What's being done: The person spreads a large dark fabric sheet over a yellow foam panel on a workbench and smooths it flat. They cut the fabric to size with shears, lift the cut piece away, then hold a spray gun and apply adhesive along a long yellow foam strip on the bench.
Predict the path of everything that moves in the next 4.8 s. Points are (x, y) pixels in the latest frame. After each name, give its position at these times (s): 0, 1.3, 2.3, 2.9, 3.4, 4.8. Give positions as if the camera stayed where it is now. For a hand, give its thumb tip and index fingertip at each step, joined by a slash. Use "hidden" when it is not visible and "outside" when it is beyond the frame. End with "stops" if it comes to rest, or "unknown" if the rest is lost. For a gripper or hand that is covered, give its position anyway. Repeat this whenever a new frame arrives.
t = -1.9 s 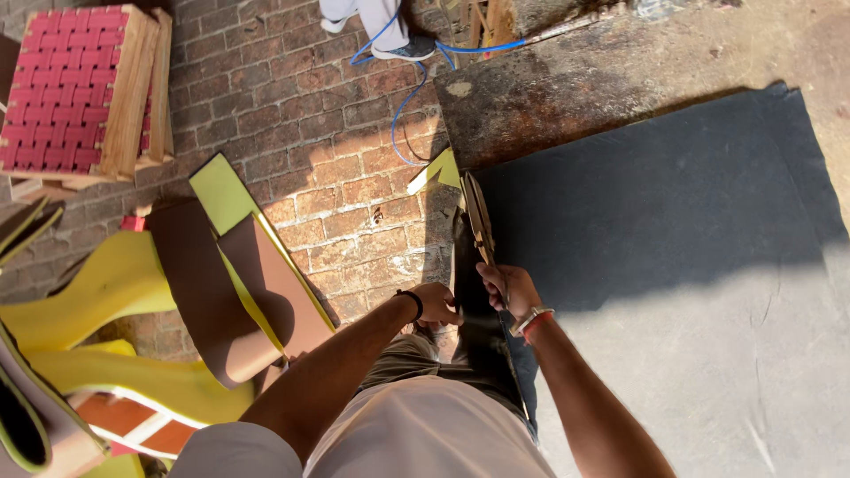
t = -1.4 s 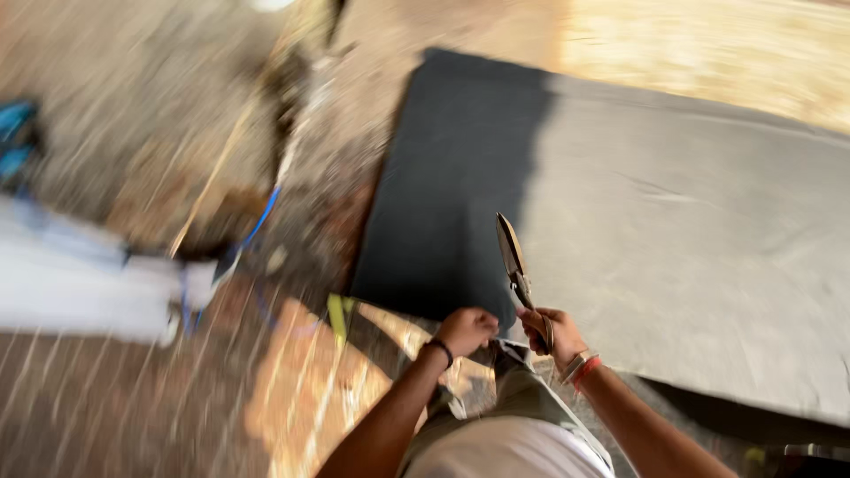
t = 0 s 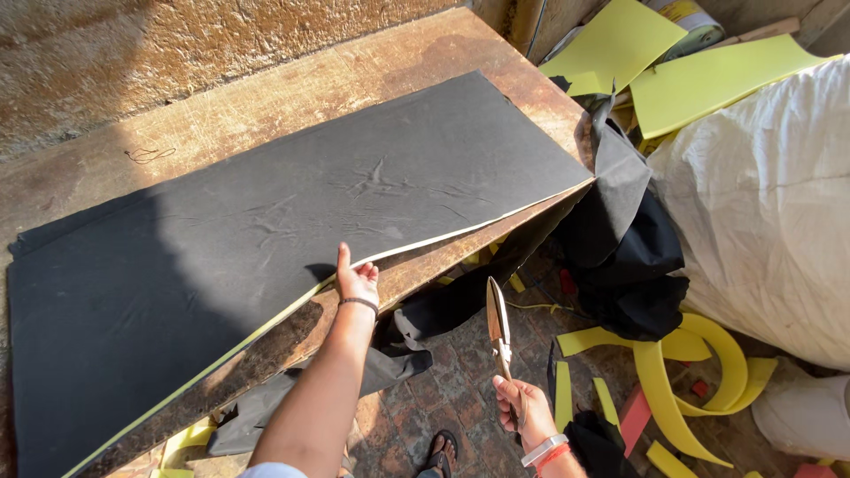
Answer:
large metal shears: (502, 348) (568, 412) (502, 300) (456, 290) (414, 259) (583, 357)
large foam panel covered in dark and brown fabric: (286, 239) (397, 260) (343, 250) (337, 247) (309, 256) (305, 264)
left hand: (337, 239)/(353, 255) (344, 229)/(340, 211) (59, 299)/(27, 279) (362, 382)/(373, 348) (200, 432)/(240, 396) (482, 277)/(475, 287)
right hand: (498, 377)/(504, 397) (547, 432)/(544, 451) (472, 317)/(486, 331) (433, 306)/(438, 317) (379, 270)/(390, 276) (559, 390)/(561, 398)

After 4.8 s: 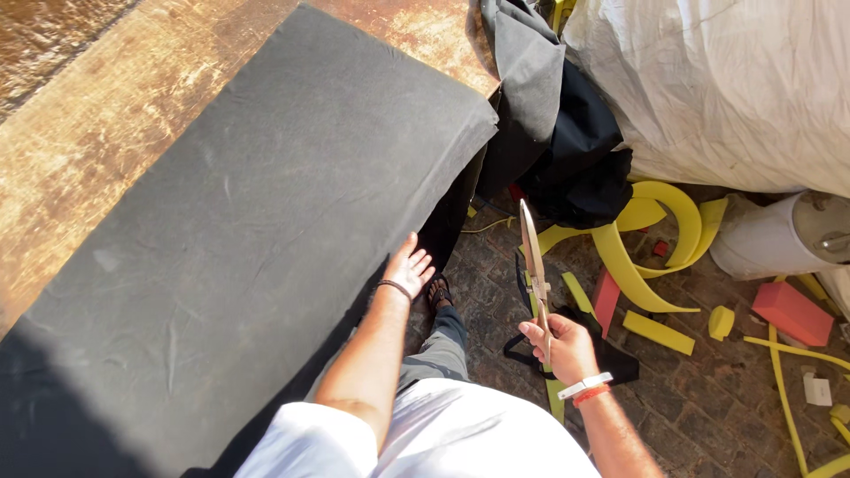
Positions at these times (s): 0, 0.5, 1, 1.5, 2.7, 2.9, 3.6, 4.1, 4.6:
large metal shears: (538, 283) (524, 170) (422, 103) (498, 89) (384, 207) (357, 239) (367, 236) (339, 273) (261, 368)
large foam panel covered in dark and brown fabric: (226, 272) (244, 242) (243, 241) (337, 196) (216, 262) stops
narrow dark fabric strip: hidden hidden hidden hidden (448, 191) (442, 201) (354, 296) (337, 316) (321, 346)
left hand: (414, 229)/(415, 237) (408, 197)/(414, 206) (384, 222)/(386, 229) (471, 139)/(477, 143) (488, 158)/(494, 168) (497, 159)/(492, 175) (311, 305)/(311, 332) (329, 304)/(345, 305) (339, 323)/(348, 326)
right hand: (522, 326)/(527, 331) (515, 205)/(523, 215) (441, 126)/(453, 131) (532, 74)/(537, 76) (402, 203)/(412, 187) (377, 237)/(385, 218) (395, 221)/(402, 209) (367, 259)/(373, 245) (280, 362)/(291, 340)

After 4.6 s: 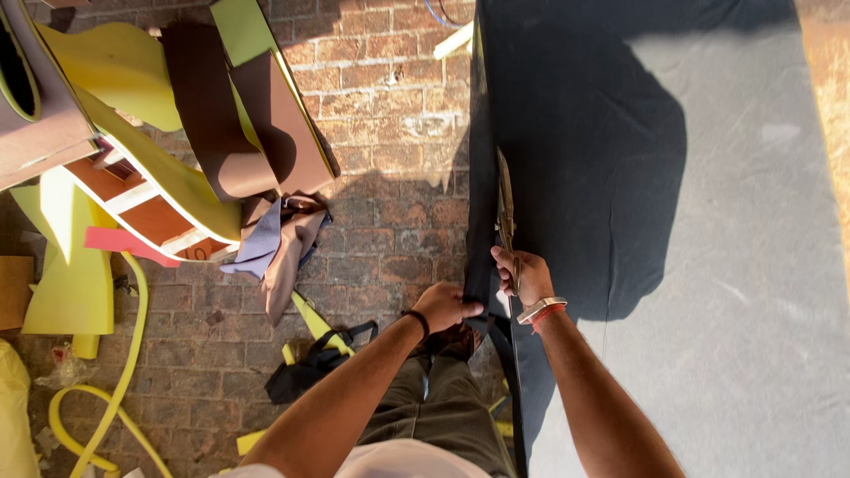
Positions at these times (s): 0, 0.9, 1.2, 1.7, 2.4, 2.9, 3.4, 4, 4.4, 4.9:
large metal shears: (506, 228) (506, 177) (500, 191) (491, 141) outside outside outside outside outside outside
large foam panel covered in dark and brown fabric: (664, 232) (664, 232) (664, 232) (664, 232) (664, 232) (664, 232) (664, 232) (664, 232) (664, 232) (613, 88)
narrow dark fabric strip: (478, 279) (450, 163) (462, 157) (476, 124) (448, 74) (413, 108) outside outside outside hidden
left hand: (481, 309)/(472, 310) (451, 149)/(443, 132) (485, 107)/(477, 92) (480, 121)/(471, 126) (446, 114)/(435, 116) (387, 57)/(387, 62) outside outside outside outside
right hand: (495, 246)/(504, 268) (495, 198)/(499, 216) (492, 215)/(495, 233) (484, 151)/(487, 170) outside outside outside outside outside outside

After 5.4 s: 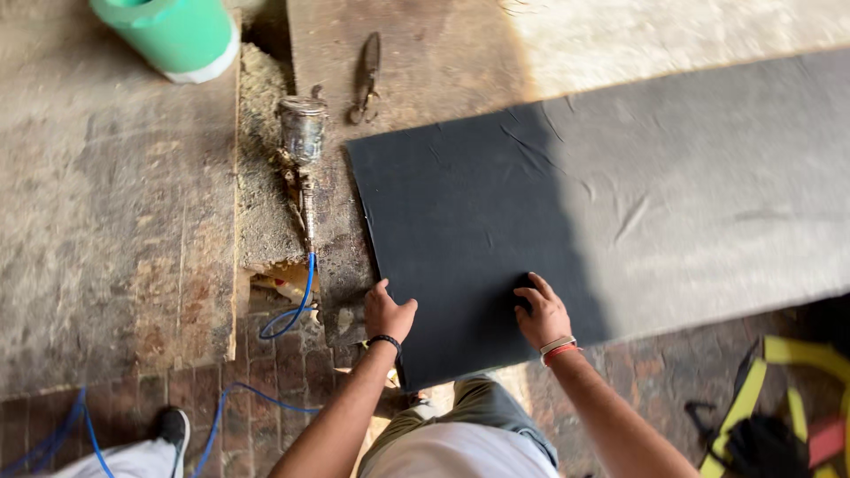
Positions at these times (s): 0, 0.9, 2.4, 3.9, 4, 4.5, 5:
large foam panel covered in dark and brown fabric: (618, 212) (712, 243) (805, 182) outside outside outside outside
left hand: (412, 300)/(385, 280) (533, 201)/(525, 198) (733, 247)/(729, 213) outside outside outside outside
right hand: (518, 308)/(516, 289) (561, 360)/(582, 327) outside outside outside outside outside

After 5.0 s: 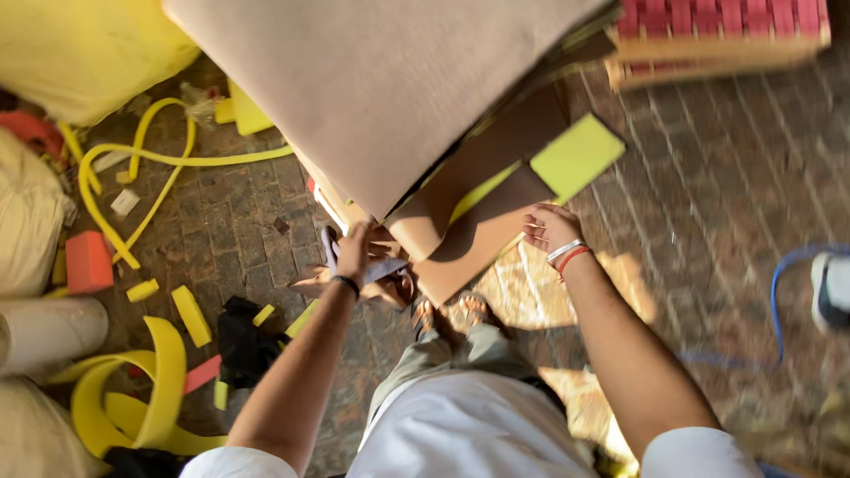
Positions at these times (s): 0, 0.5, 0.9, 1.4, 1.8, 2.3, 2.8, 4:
long yellow foam strip with brown fabric backing: (471, 166) (471, 166) (471, 166) (503, 198) (521, 203) (624, 238) (788, 400) outside
left hand: (369, 219)/(377, 224) (402, 294)/(400, 295) (407, 279)/(401, 264) (410, 245)/(389, 216) (418, 245)/(407, 243) (545, 293)/(536, 287) (630, 346)/(634, 347) outside
right hand: (532, 207)/(532, 208) (519, 296)/(516, 295) (502, 327)/(498, 326) (491, 330)/(487, 329) (497, 325)/(494, 325) (565, 292)/(538, 291) (700, 393)/(711, 379) outside

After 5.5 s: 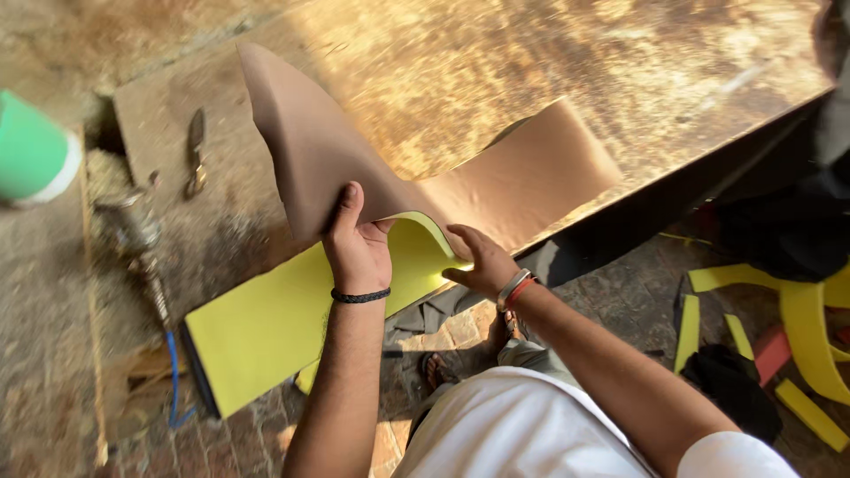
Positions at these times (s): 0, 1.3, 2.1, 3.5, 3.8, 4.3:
long yellow foam strip with brown fabric backing: (385, 219) (627, 119) (613, 141) (462, 193) (422, 209) (396, 232)
left hand: (353, 187)/(348, 168) (652, 143)/(640, 131) (640, 182)/(612, 162) (446, 325)/(427, 327) (394, 357)/(381, 359) (309, 355)/(300, 355)
right hand: (447, 276)/(450, 228) (769, 132)/(763, 135) outside (498, 229)/(479, 215) (436, 262)/(405, 245) (389, 300)/(372, 279)

